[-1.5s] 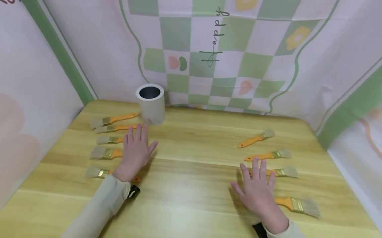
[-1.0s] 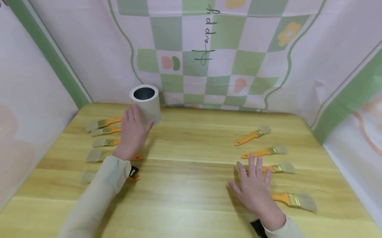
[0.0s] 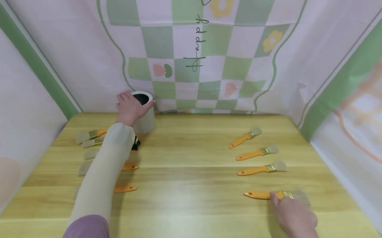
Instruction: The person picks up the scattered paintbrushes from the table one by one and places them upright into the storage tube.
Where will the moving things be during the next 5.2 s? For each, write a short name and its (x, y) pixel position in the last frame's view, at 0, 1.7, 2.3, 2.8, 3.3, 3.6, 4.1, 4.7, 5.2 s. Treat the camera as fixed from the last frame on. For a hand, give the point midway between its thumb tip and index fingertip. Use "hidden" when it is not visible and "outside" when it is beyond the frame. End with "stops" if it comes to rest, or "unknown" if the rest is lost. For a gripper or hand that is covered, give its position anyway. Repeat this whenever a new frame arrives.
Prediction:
white storage tube: (142, 114) (178, 137) (183, 143) (184, 146) (185, 148) stops
wide orange-handled paintbrush: (278, 196) (287, 197) (290, 172) (295, 162) (295, 148) (289, 136) (263, 126) (215, 116) (196, 125)
left hand: (148, 95) (189, 122) (194, 128) unknown
right hand: (285, 200) (294, 205) (293, 177) (295, 164) (292, 153) (285, 143) (260, 132) (214, 123) (201, 132)

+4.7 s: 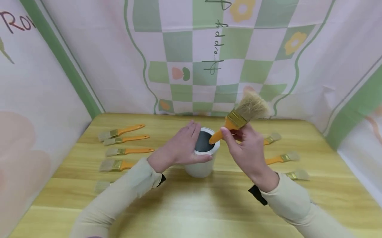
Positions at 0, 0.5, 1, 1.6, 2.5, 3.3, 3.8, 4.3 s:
wide orange-handled paintbrush: (235, 121) (214, 130) (204, 139) (195, 142) stops
orange-handled paintbrush: (287, 176) (287, 176) (287, 176) (287, 176) (280, 176) (278, 174) (281, 173) (290, 177)
right hand: (231, 128) (217, 136) (217, 139) (239, 143) (275, 173) (287, 177) (290, 173) (298, 181)

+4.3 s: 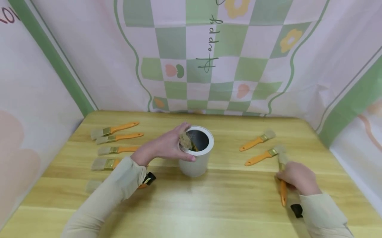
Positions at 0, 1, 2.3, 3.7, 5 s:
orange-handled paintbrush: (283, 176) (294, 157) (280, 127) (219, 124) (202, 144)
right hand: (291, 180) (300, 160) (281, 133) (220, 131) (220, 133)

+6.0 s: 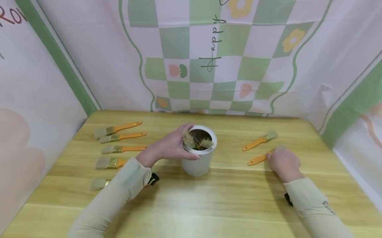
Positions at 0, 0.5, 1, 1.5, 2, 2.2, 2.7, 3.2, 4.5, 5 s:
orange-handled paintbrush: (268, 156) (269, 157) (275, 161) (275, 160) (276, 161) (278, 163) (286, 154) (304, 155) (257, 112) (239, 102)
right hand: (281, 159) (279, 159) (282, 160) (281, 160) (285, 164) (287, 166) (292, 159) (310, 162) (261, 119) (236, 110)

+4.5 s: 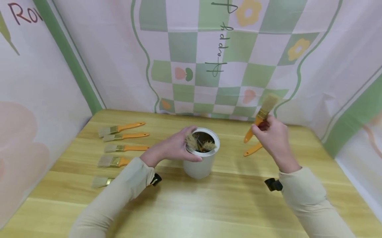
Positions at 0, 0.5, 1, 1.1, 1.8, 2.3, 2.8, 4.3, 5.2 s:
orange-handled paintbrush: (261, 118) (244, 108) (219, 117) (217, 119) (211, 126) (213, 141) stops
right hand: (264, 124) (240, 114) (219, 125) (218, 127) (216, 127) (243, 123) (259, 142) (267, 147) (263, 149)

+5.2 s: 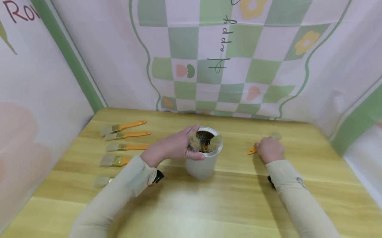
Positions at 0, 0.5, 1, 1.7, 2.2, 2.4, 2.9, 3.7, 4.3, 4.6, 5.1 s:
orange-handled paintbrush: (264, 145) (265, 145) (266, 144) (267, 144) (266, 144) (266, 144) (266, 144) (262, 144) (269, 112) (273, 107) (264, 111)
right hand: (268, 149) (268, 149) (267, 149) (268, 149) (268, 151) (269, 151) (271, 155) (271, 153) (270, 120) (273, 111) (266, 114)

